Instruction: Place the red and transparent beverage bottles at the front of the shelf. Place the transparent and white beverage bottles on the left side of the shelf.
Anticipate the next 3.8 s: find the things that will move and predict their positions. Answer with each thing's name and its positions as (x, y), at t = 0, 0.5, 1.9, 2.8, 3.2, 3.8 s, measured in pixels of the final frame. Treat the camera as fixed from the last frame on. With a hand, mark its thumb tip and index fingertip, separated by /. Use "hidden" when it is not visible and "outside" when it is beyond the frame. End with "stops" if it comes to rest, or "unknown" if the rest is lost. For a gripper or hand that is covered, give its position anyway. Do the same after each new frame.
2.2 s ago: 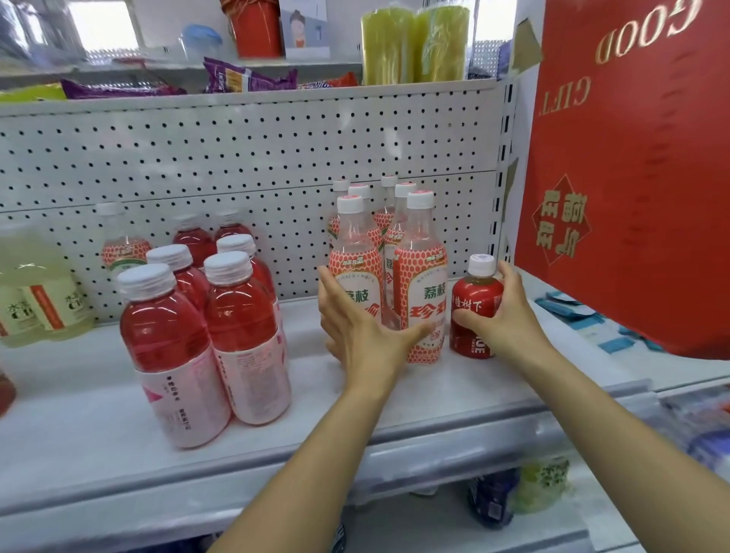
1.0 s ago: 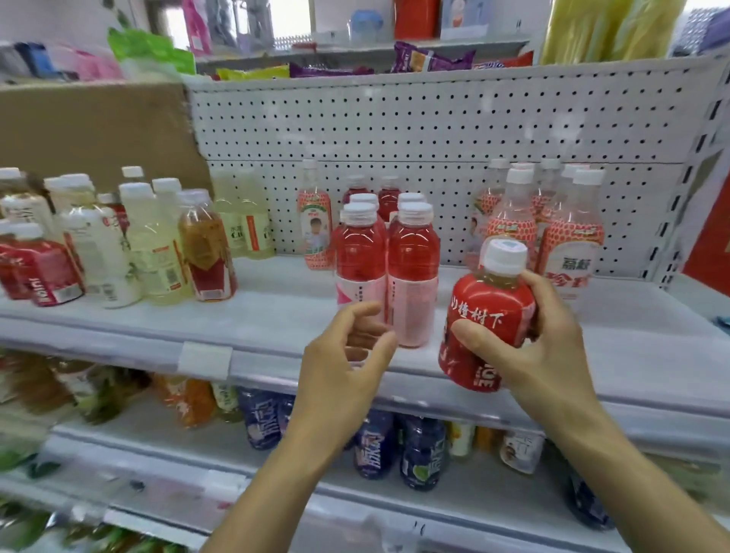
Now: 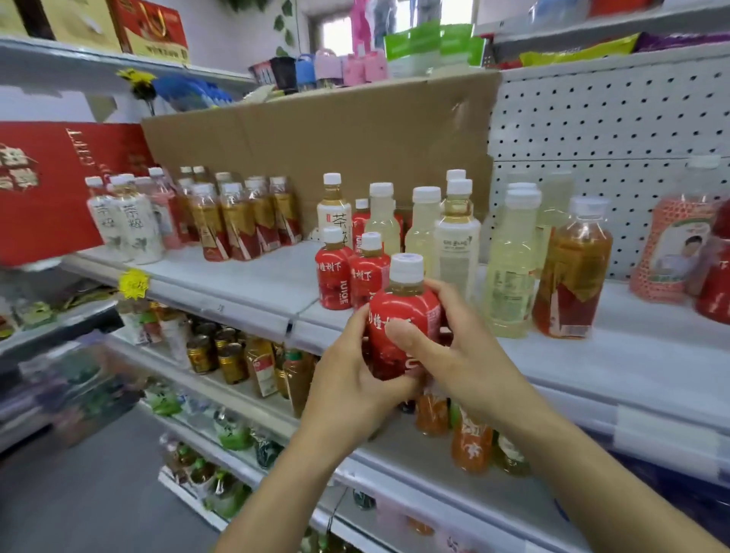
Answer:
small red juice bottle: (403, 325) (288, 260) (341, 234) stops
small red juice bottle: (334, 274) (334, 274) (334, 274) (334, 274) (307, 241) (256, 194)
small red juice bottle: (370, 274) (370, 274) (370, 274) (370, 274) (361, 280) (346, 275)
white-label tea bottle: (333, 217) (333, 217) (348, 234) (301, 232) stops
left hand: (430, 376)/(400, 307) (309, 283)/(283, 247) (345, 226)/(351, 197) (314, 249)/(314, 201) (347, 262)/(343, 209) (332, 277)/(360, 240)
right hand: (386, 322)/(403, 275) (341, 240)/(341, 224) (331, 191)/(334, 180) (334, 225)/(353, 208) (338, 263)/(359, 222) (328, 270)/(336, 215)

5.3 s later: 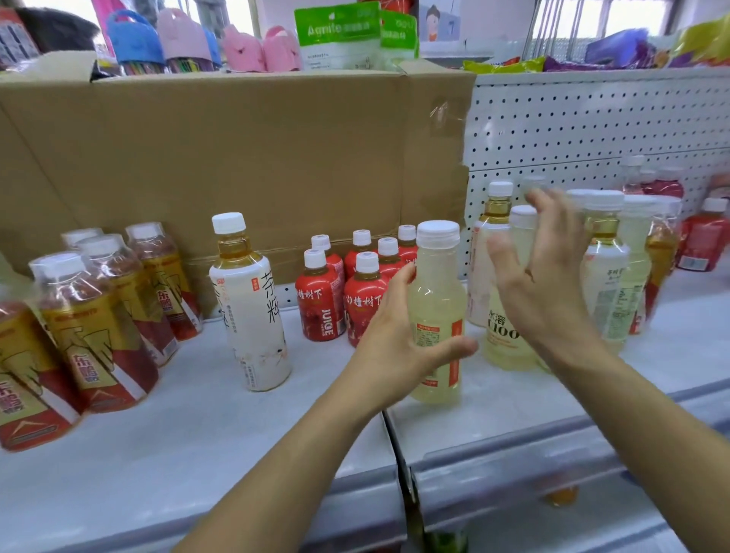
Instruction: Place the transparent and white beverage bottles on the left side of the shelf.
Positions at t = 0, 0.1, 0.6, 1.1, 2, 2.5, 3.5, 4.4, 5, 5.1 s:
pale yellow drink bottle: (436, 317) (437, 316) (428, 321) (444, 324) outside outside outside outside (676, 290) (672, 288)
pale yellow drink bottle: (513, 299) (513, 299) (508, 315) (522, 314) outside outside outside outside (564, 244) (573, 242)
amber energy drink bottle: (658, 265) (658, 265) (658, 265) (658, 265) (658, 265) (658, 265) (646, 231) (651, 242) (654, 249) (654, 249)
left hand: (479, 341)/(425, 260) (479, 324)/(438, 262) (457, 332)/(429, 275) (477, 337)/(429, 270) outside outside/(722, 243) (728, 230)/(683, 181) outside (683, 330)/(639, 272) (682, 328)/(637, 272)
right hand: (495, 230)/(525, 195) (499, 225)/(525, 183) (494, 244)/(518, 203) (493, 310)/(529, 257) outside outside outside outside (595, 257)/(587, 224) (602, 232)/(588, 216)

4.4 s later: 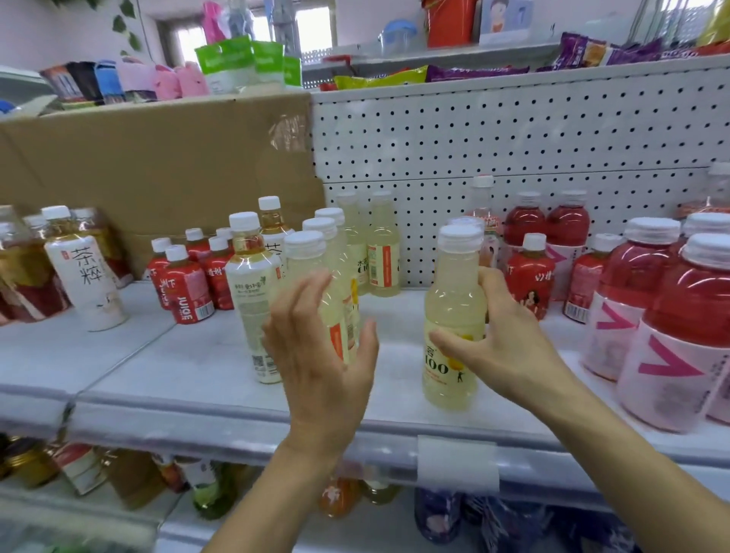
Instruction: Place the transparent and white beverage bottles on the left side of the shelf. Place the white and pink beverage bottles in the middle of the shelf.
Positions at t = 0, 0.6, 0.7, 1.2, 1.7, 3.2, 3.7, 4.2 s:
pale yellow drink bottle: (314, 308) (314, 317) (319, 315) (362, 290) (367, 283) (357, 284) stops
pale yellow drink bottle: (454, 319) (381, 264) (380, 262) (384, 231) (384, 231) (384, 231) hidden hidden
pale yellow drink bottle: (332, 279) (332, 279) (332, 279) (338, 266) stops
white-label tea bottle: (275, 239) (275, 239) (275, 239) (275, 239) (275, 239) (237, 282) (54, 358) outside
white-label tea bottle: (257, 299) (257, 299) (257, 299) (257, 299) (257, 299) (271, 301) (120, 362) outside
amber energy drink bottle: (438, 274) (462, 283) stops
left hand: (370, 318)/(321, 269) (344, 361)/(292, 293) (348, 360)/(294, 293) (386, 328)/(333, 276) (374, 341)/(345, 285) (242, 297)/(240, 265) (47, 378)/(62, 328) outside
right hand: (430, 333)/(454, 279) (382, 280)/(397, 246) (373, 255)/(388, 238) (344, 264)/(359, 229) (360, 267)/(374, 226) (243, 329)/(278, 295) (84, 401)/(135, 349) outside

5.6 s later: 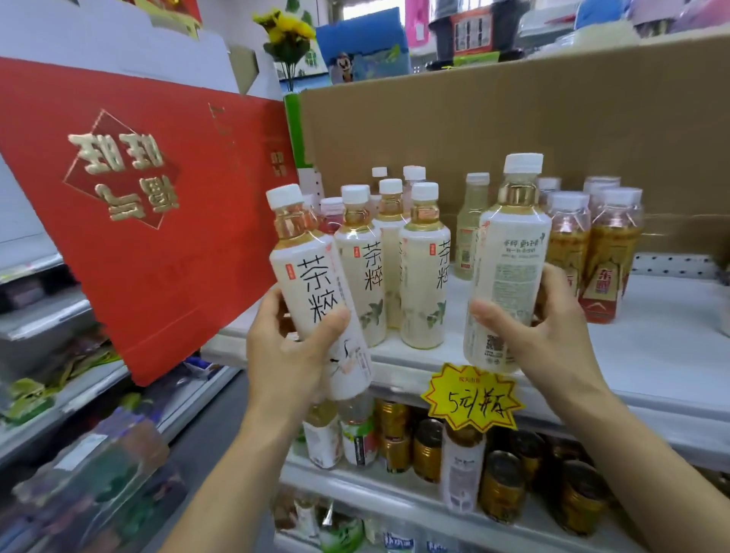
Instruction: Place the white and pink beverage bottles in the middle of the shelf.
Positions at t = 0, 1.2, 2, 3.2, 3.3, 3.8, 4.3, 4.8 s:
white-label tea bottle: (321, 302) (327, 253) (365, 252) (313, 242) stops
white-label tea bottle: (508, 271) (486, 272) (485, 272) (499, 253) stops
white-label tea bottle: (363, 271) (388, 273) (433, 271) stops
amber energy drink bottle: hidden (293, 242) (293, 242) (301, 246) (296, 249) (264, 266) (241, 257) (384, 308)
pink vitamin water bottle: (332, 222) (332, 222) (332, 222) (336, 262) (334, 262) (312, 271) (304, 269) (490, 323)
left hand: (345, 312)/(317, 285) (406, 309)/(328, 245) (449, 296)/(355, 248) (323, 238)/(304, 215) (317, 238)/(300, 213) (288, 267)/(270, 240) (268, 262)/(253, 233) (411, 308)/(399, 269)
right hand: (475, 306)/(506, 268) (444, 288)/(504, 244) (460, 288)/(493, 247) (322, 213)/(326, 211) (321, 209)/(326, 214) (276, 262)/(318, 228) (265, 267)/(311, 227) (450, 299)/(493, 259)

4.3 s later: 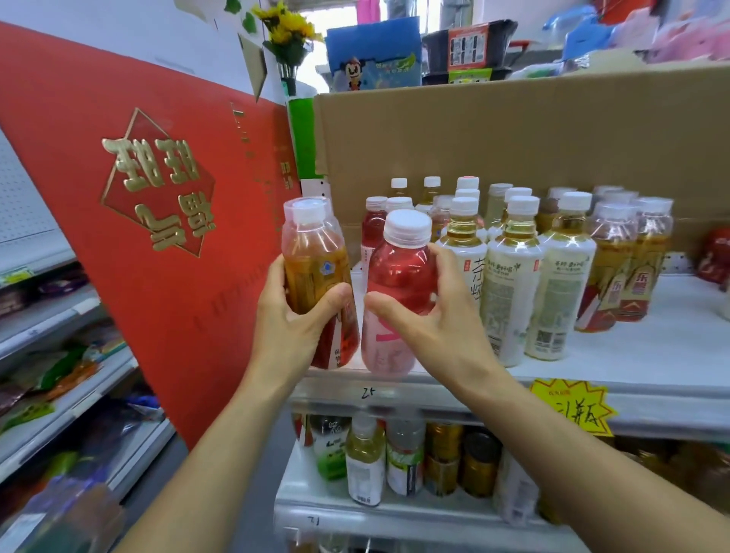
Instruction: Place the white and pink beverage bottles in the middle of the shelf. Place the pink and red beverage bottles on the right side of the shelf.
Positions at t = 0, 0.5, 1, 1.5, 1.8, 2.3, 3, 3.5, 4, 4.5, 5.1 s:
amber energy drink bottle: (319, 285) (544, 334) (726, 294) (679, 291) (729, 284) hidden hidden hidden hidden hidden hidden
pink vitamin water bottle: (399, 294) (638, 338) outside outside outside outside outside outside outside stops
left hand: (346, 288)/(316, 256) (570, 331)/(524, 288) outside/(685, 255) (710, 288)/(633, 254) outside/(662, 272) outside outside outside outside outside outside
right hand: (366, 296)/(402, 246) (614, 318)/(627, 273) outside outside outside outside outside outside outside outside outside

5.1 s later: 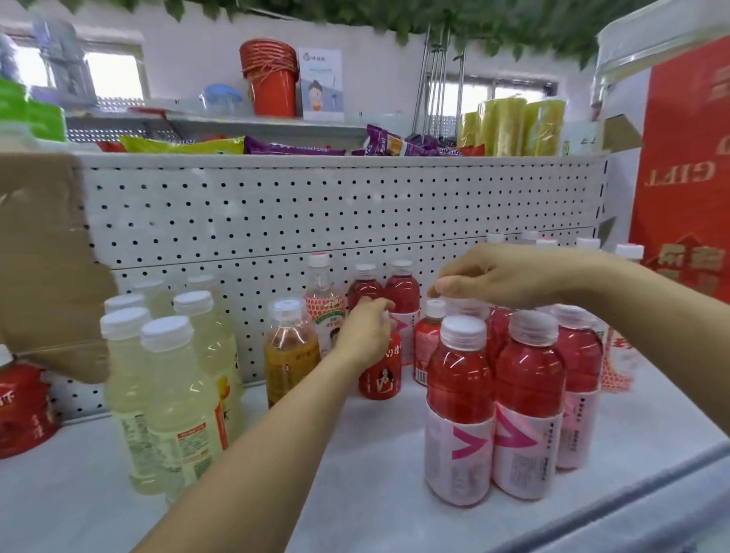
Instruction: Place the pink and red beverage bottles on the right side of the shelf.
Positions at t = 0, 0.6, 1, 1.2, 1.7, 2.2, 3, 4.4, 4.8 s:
small red juice bottle: (381, 363) (346, 414) (347, 411) (346, 413) (327, 439) (239, 537) outside outside outside
small red juice bottle: (429, 345) (429, 349) (435, 349) (434, 351) (392, 363) (342, 482) outside hidden hidden
left hand: (392, 314)/(390, 299) (360, 357)/(368, 338) (369, 356)/(372, 334) (367, 358)/(368, 334) (341, 381)/(347, 354) (279, 459)/(276, 402) outside/(17, 454) outside outside
right hand: (430, 287)/(442, 304) (431, 306)/(434, 319) (441, 301)/(427, 294) (439, 315)/(428, 311) (395, 319)/(385, 316) (332, 428)/(316, 426) outside/(135, 492) outside outside

